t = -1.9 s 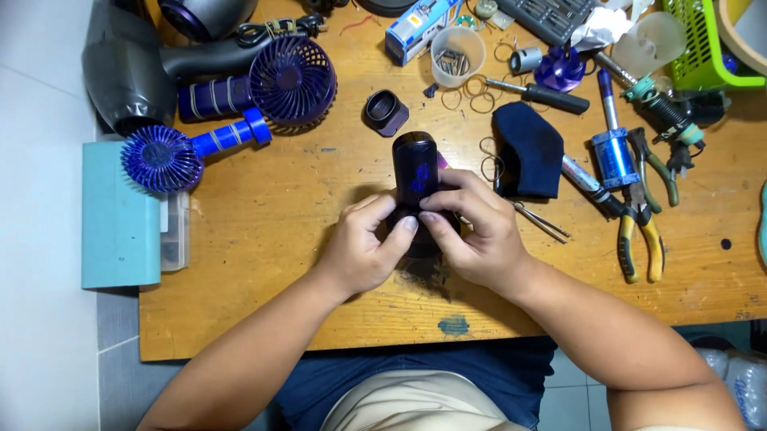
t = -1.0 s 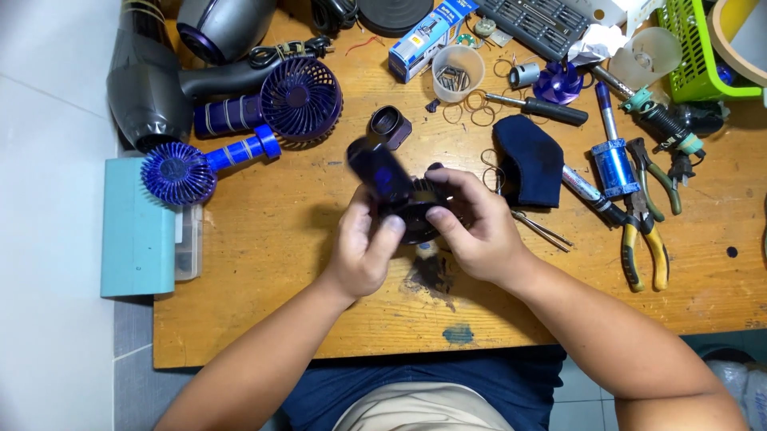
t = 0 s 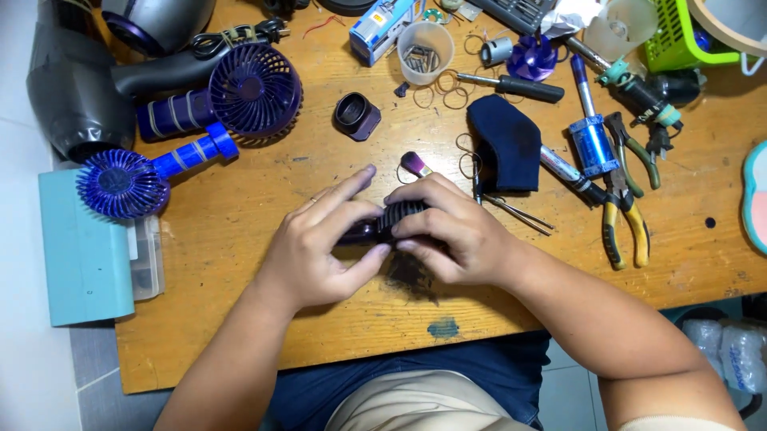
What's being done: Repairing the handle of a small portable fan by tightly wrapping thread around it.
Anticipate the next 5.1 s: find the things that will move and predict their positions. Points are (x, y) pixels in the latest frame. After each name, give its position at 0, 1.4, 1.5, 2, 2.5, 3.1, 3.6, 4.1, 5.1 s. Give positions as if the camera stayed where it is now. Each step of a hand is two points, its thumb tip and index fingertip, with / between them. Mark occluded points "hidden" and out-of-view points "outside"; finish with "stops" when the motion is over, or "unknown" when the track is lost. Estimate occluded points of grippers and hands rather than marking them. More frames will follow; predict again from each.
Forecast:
dark purple handheld fan: (383, 224) (410, 235) (407, 235) (403, 225) (400, 249) (403, 239) (401, 239) (414, 237) (395, 225)
left hand: (384, 250)/(381, 217) (392, 241)/(407, 195) (393, 240)/(406, 193) (379, 228)/(390, 183) (389, 231)/(404, 192) (388, 239)/(397, 188) (403, 264)/(392, 198) (406, 266)/(402, 198) (362, 244)/(371, 188)
right hand: (397, 242)/(388, 233) (407, 221)/(401, 212) (408, 220)/(400, 209) (432, 198)/(407, 168) (437, 207)/(393, 184) (442, 216)/(401, 188) (439, 243)/(396, 201) (423, 256)/(397, 226) (419, 240)/(406, 197)

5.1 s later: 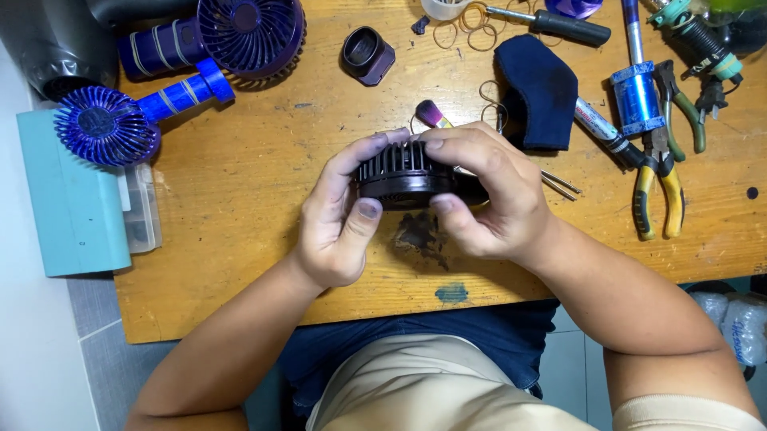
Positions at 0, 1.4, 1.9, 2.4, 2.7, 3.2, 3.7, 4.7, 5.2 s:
dark purple handheld fan: (410, 180) (386, 184) (384, 201) (372, 190) (369, 195) (377, 196) (370, 185) (376, 170) (372, 162)
thin tan rubber band: (494, 116) hidden hidden hidden hidden hidden hidden (490, 99) (462, 136)
navy blue cloth: (537, 91) (537, 91) (537, 91) (537, 91) (537, 91) (537, 91) (540, 56) (544, 88) (544, 88)
left hand: (372, 200)/(384, 136) (343, 133)/(360, 109) (352, 141)/(370, 120) (340, 135)/(374, 131) (337, 132)/(371, 130) (363, 151)/(373, 128) (362, 139)/(381, 142) (362, 141)/(376, 119) (352, 129)/(384, 134)

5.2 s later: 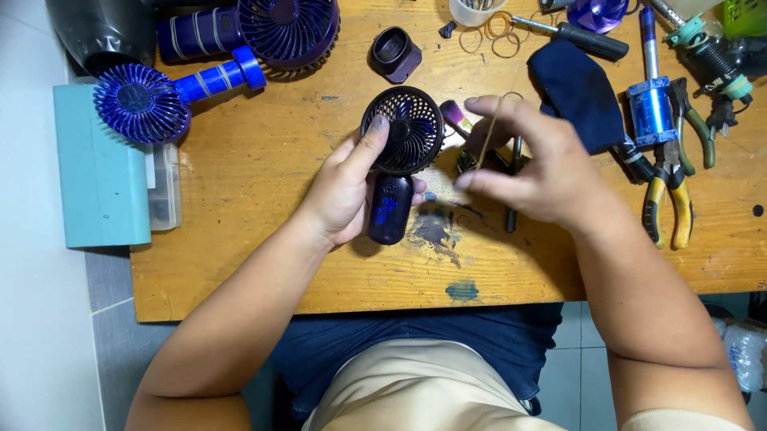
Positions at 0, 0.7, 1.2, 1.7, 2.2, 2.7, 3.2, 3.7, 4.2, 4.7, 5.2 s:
dark purple handheld fan: (398, 156) (401, 177) (412, 171) (416, 188) (427, 208) (443, 194) (433, 190) (448, 203) (450, 205) (438, 194) (431, 183)
thin tan rubber band: (489, 134) (443, 141) (448, 132) (450, 160) (456, 178) (468, 175) (453, 177) (468, 178) (457, 178) (442, 181) (435, 170)
left hand: (383, 121)/(410, 131) (399, 141)/(407, 115) (413, 168)/(402, 111) (414, 191)/(427, 129) (410, 215)/(442, 142) (412, 210)/(437, 138) (442, 223)/(434, 134) (457, 240)/(446, 147) (454, 239)/(443, 144) (446, 230)/(426, 127) (440, 218)/(415, 117)
right hand: (461, 185)/(471, 107) (411, 184)/(414, 141) (421, 170)/(429, 128) (436, 175)/(445, 133) (447, 161)/(442, 135) (465, 163)/(464, 137) (442, 153)/(446, 113) (447, 162)/(456, 116) (445, 165)/(449, 147) (438, 198)/(448, 144) (445, 182)/(446, 174)

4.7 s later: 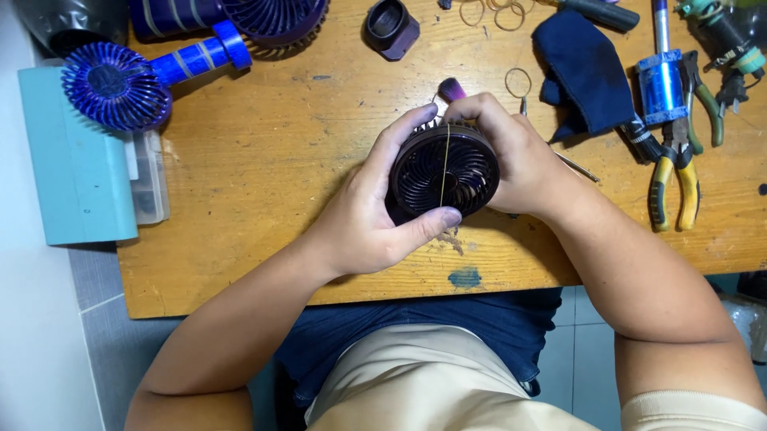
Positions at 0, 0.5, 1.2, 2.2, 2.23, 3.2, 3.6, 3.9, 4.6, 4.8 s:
dark purple handheld fan: (441, 180) (434, 168) (434, 178) (430, 174) (432, 174) (429, 185) (432, 184) (433, 185) (356, 150) (374, 191)
thin tan rubber band: (446, 165) (439, 153) (432, 167) (433, 160) (435, 160) (435, 165) (437, 166) (435, 167) (347, 106) (372, 158)
left hand: (451, 218)/(429, 107) (445, 206)/(417, 96) (448, 223)/(425, 108) (426, 192)/(420, 102) (428, 192)/(423, 103) (433, 201)/(426, 115) (433, 203)/(424, 123) (433, 203)/(421, 125) (346, 147)/(352, 66) (354, 185)/(382, 103)
right hand: (440, 183)/(451, 125) (447, 165)/(448, 157) (441, 169)/(460, 167) (447, 182)/(456, 179) (449, 183)/(458, 180) (451, 184)/(434, 165) (455, 183)/(433, 159) (453, 182)/(433, 160) (419, 197)/(429, 179) (421, 221)/(446, 222)

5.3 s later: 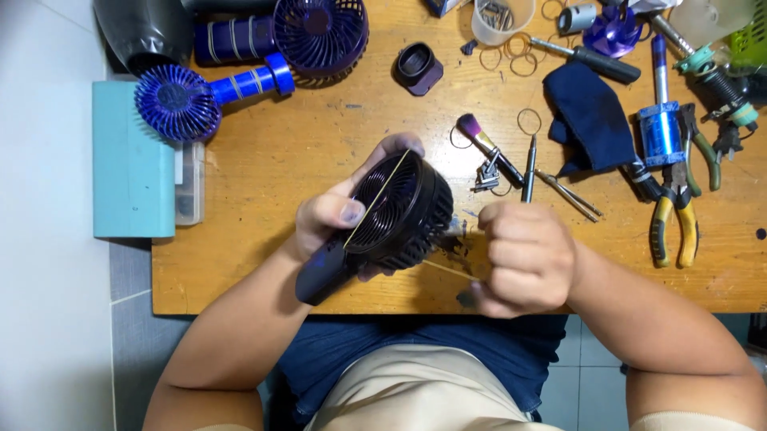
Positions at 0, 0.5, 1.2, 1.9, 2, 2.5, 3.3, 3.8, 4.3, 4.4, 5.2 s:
dark purple handheld fan: (383, 223) (394, 225) (431, 192) (429, 191) (428, 190) (428, 181) (405, 165) (416, 163) (429, 183) (428, 187) (440, 220)
thin tan rubber band: (379, 198) (389, 203) (497, 129) (587, 68) stops
thin tan rubber band: (529, 121) (529, 121) (529, 121) (530, 134) (531, 136) (532, 147) (510, 137) (489, 173) (468, 151) (468, 152) (472, 187)
left hand: (359, 214)/(412, 149) (368, 241)/(415, 148) (438, 192)/(444, 145) (435, 191)/(443, 142) (435, 189)/(442, 141) (433, 178)/(438, 142) (402, 153)/(426, 143) (413, 151)/(425, 142) (432, 162)/(443, 151) (434, 167)/(445, 159) (443, 221)/(465, 199)
right hand: (473, 277)/(502, 281) (467, 283)/(484, 281) (568, 102)/(564, 115) (536, 102)/(542, 103) (533, 108)/(543, 101) (529, 137)/(553, 128) (520, 144)/(534, 135) (461, 202)/(502, 165) (439, 194)/(432, 177) (438, 193)/(435, 172) (461, 195)/(480, 168)

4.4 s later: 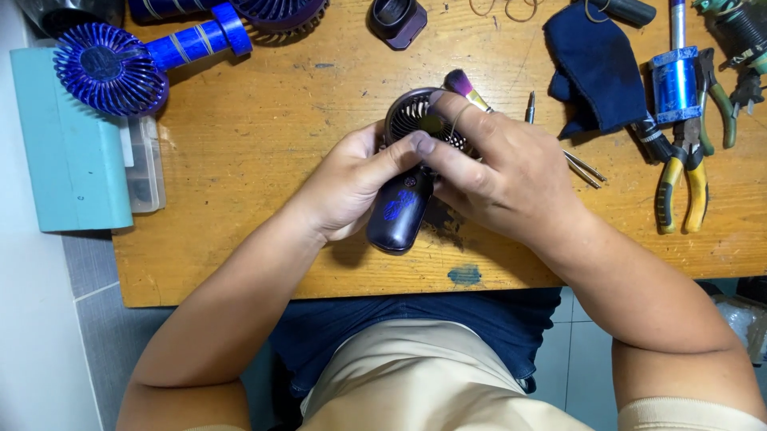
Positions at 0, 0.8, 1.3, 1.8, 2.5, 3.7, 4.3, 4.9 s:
dark purple handheld fan: (413, 162) (428, 200) (441, 206) (446, 201) (443, 194) (445, 189) stops
thin tan rubber band: (458, 119) (463, 160) (466, 176) (461, 181) (454, 177) (456, 171) (451, 165) (447, 171)
left hand: (419, 139)/(433, 127) (430, 203)/(456, 174) (444, 221)/(460, 144) (447, 217)/(455, 140) (450, 227)/(454, 116) (446, 219)/(440, 119) (443, 217)/(426, 106) (442, 229)/(430, 120)
right hand: (425, 168)/(419, 144) (451, 169)/(471, 138) (452, 172)/(468, 105) (448, 191)/(437, 118) (441, 191)/(434, 144) (444, 201)/(429, 137) (448, 213)/(448, 101) (446, 214)/(443, 106)

